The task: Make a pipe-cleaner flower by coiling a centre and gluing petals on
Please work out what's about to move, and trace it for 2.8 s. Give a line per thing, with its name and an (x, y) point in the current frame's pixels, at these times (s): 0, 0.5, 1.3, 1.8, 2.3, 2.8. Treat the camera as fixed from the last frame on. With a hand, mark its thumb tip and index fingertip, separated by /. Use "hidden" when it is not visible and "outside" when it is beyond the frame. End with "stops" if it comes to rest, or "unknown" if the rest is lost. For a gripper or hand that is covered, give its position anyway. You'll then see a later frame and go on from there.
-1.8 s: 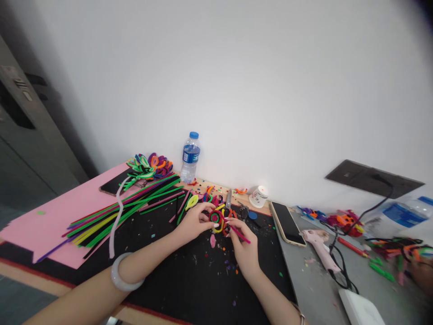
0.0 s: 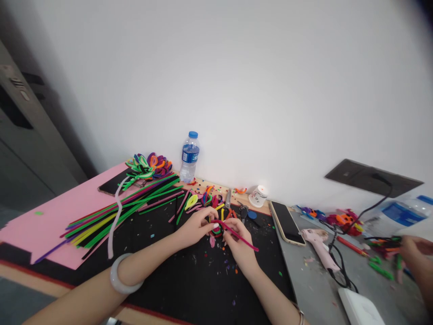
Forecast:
left hand: (218, 225)/(219, 220) (219, 225)/(218, 220) (218, 223)/(217, 219) (220, 233)/(221, 220) (216, 235)/(222, 221) (215, 233)/(223, 222)

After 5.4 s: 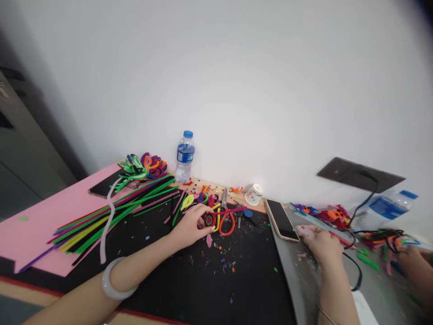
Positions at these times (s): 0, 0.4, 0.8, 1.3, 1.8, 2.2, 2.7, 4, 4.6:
pink hot glue gun: (308, 233) (304, 224) (300, 213) (253, 229) (246, 229) (244, 229) (244, 229) (244, 230) (260, 222)

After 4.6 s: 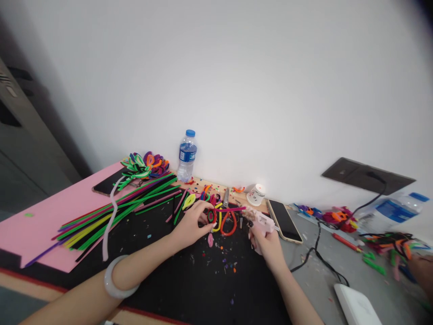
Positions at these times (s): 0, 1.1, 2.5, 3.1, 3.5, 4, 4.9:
magenta and green pipe-cleaner coil: (211, 216) (212, 219) (215, 224) stops
pink hot glue gun: (262, 223) (308, 227) (311, 234) stops
left hand: (214, 223)/(214, 212) (215, 227)/(217, 215) (215, 232)/(222, 222) stops
right hand: (251, 225)/(252, 237) (307, 226)/(308, 220) (238, 236)/(230, 227) (238, 236)/(230, 227) (237, 236)/(229, 228) (234, 239)/(226, 235) (236, 239)/(227, 235)

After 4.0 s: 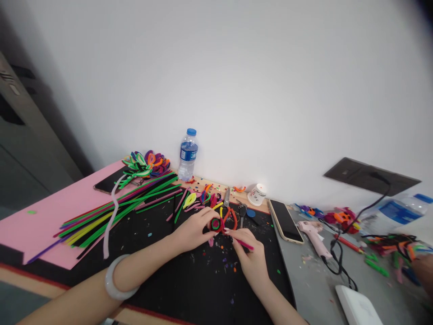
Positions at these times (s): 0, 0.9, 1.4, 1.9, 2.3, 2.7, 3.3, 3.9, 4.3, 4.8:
right hand: (235, 238)/(226, 234) (237, 239)/(228, 235) (234, 240)/(226, 237) (231, 243)/(223, 238) stops

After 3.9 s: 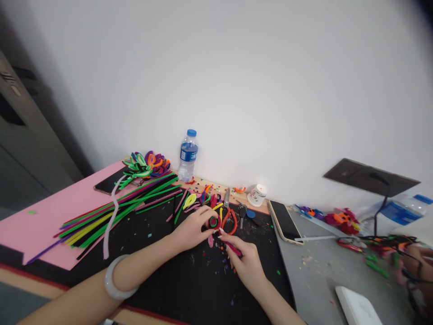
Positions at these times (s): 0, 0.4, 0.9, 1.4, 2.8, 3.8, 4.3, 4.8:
left hand: (212, 229)/(219, 222) (213, 230)/(218, 222) (213, 229)/(218, 222) (213, 230)/(218, 222) (213, 230)/(218, 222) (213, 230)/(218, 222) (213, 221)/(212, 212) (211, 222)/(210, 213)
right hand: (228, 246)/(219, 240) (229, 246)/(220, 240) (229, 246)/(220, 240) (229, 246)/(220, 240) (228, 245)/(220, 240) (230, 243)/(221, 238) (226, 231)/(216, 224) (225, 235)/(216, 228)

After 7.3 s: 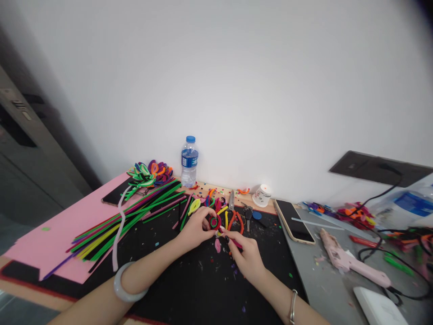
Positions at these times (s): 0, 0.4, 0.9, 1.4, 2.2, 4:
right hand: (230, 241)/(221, 236) (230, 241)/(222, 236) (230, 240)/(221, 234) (230, 239)/(221, 232) (237, 232)/(231, 224) (346, 258)/(340, 246)

